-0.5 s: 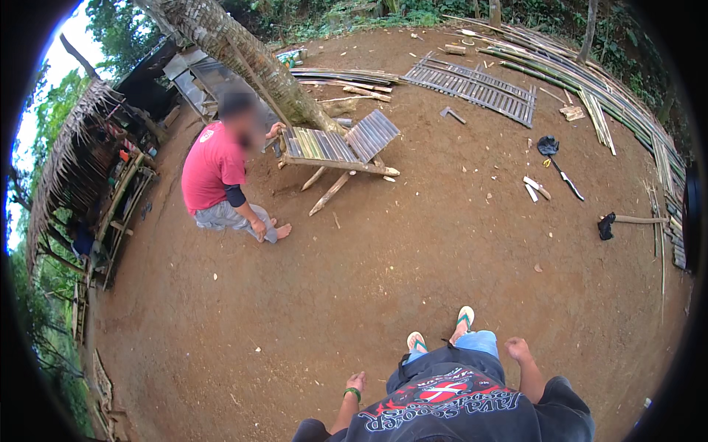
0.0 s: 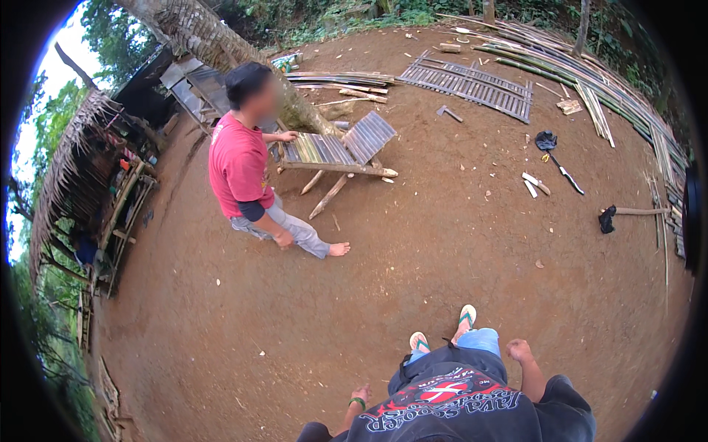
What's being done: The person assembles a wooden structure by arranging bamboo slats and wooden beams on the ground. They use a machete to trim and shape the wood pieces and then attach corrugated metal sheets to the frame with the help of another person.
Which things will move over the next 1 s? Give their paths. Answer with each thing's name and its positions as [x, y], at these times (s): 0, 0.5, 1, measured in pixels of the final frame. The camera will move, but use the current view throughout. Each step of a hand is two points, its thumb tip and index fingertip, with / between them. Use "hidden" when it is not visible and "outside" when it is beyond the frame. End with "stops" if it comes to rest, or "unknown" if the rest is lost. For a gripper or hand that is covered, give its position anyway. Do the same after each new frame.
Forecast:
left hand: [368, 384]/[371, 389] [371, 364]/[369, 368] [398, 323]/[393, 329]
right hand: [509, 346]/[508, 347] [519, 344]/[518, 344] [533, 332]/[530, 333]

